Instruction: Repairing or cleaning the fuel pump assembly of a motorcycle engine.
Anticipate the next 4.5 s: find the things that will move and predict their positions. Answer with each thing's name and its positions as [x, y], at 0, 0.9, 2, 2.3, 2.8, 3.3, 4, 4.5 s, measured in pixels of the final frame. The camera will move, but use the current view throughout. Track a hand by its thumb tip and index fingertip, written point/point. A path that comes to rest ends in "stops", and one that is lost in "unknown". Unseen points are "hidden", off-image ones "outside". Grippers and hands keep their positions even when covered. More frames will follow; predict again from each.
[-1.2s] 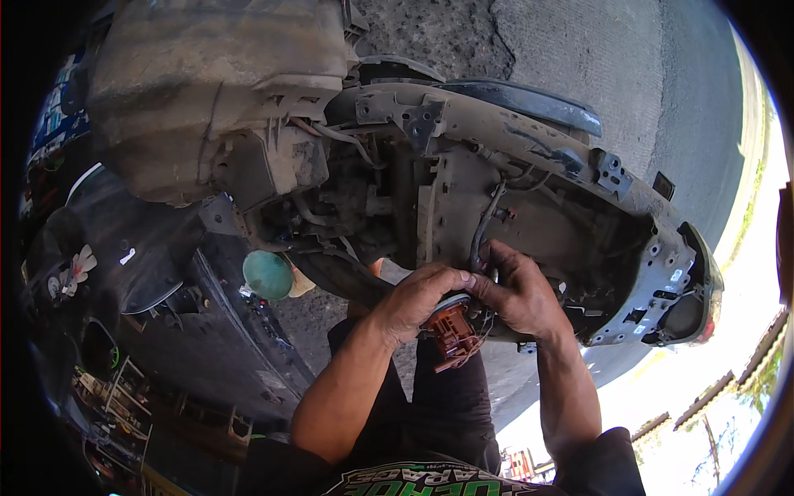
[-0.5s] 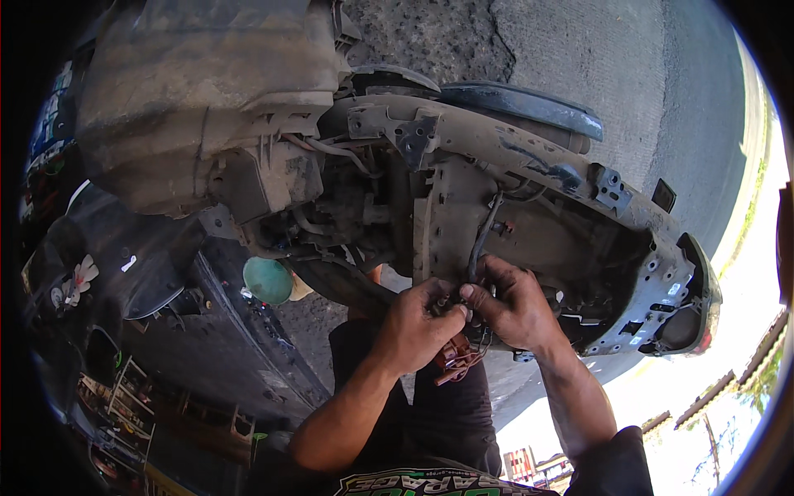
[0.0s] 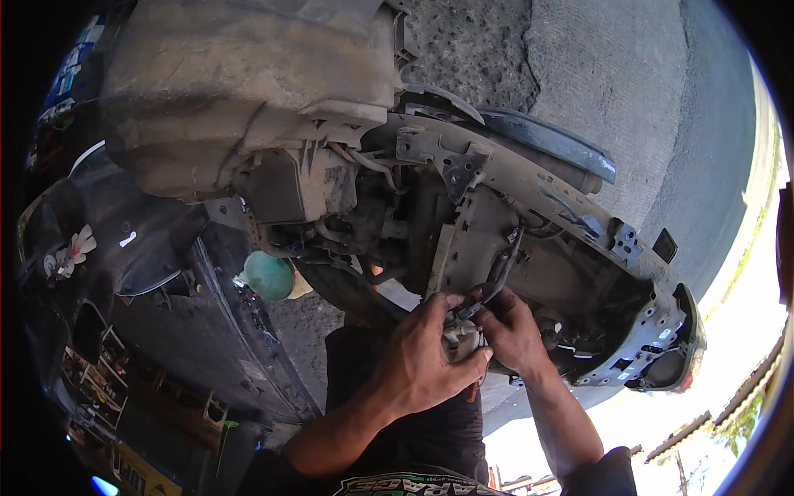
brown fuel pump assembly: [462, 343] [472, 348] [371, 423] [270, 433] [220, 380] [247, 407] [243, 451] [243, 462]
black fuel hose: [502, 273] [499, 277] [466, 264] [466, 264] hidden hidden hidden hidden
left hand: [486, 352]/[456, 304] [495, 360]/[464, 311] [367, 427]/[376, 378] [260, 432]/[278, 399] [219, 381]/[224, 368] [248, 427]/[236, 416] [248, 463]/[238, 443] [241, 469]/[234, 454]
right hand: [475, 310]/[473, 294] [504, 320]/[502, 307] [457, 316]/[454, 281] [281, 343]/[296, 335] [245, 153]/[261, 144] [214, 182]/[226, 185] [255, 323]/[258, 320] [228, 334]/[226, 329]

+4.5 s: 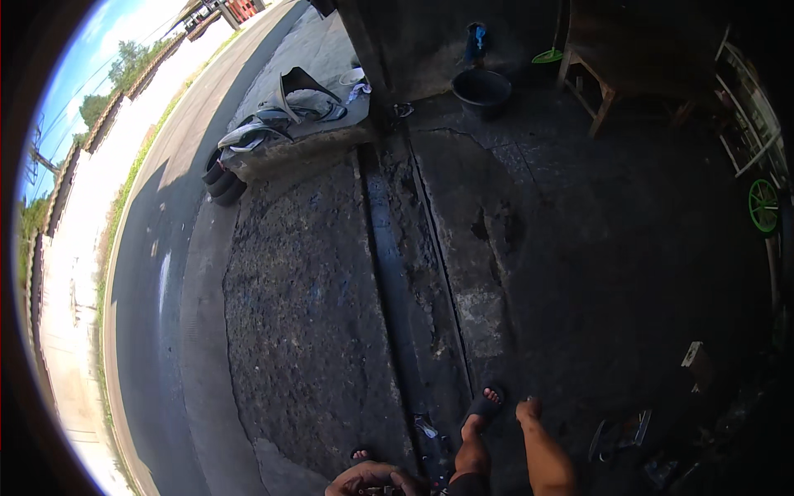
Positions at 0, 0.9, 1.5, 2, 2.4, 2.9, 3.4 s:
brown fuel pump assembly: [376, 489] outside hidden hidden hidden hidden hidden
left hand: outside [226, 491]/outside unknown
right hand: [547, 400]/[553, 398] [574, 487]/[577, 485] unknown

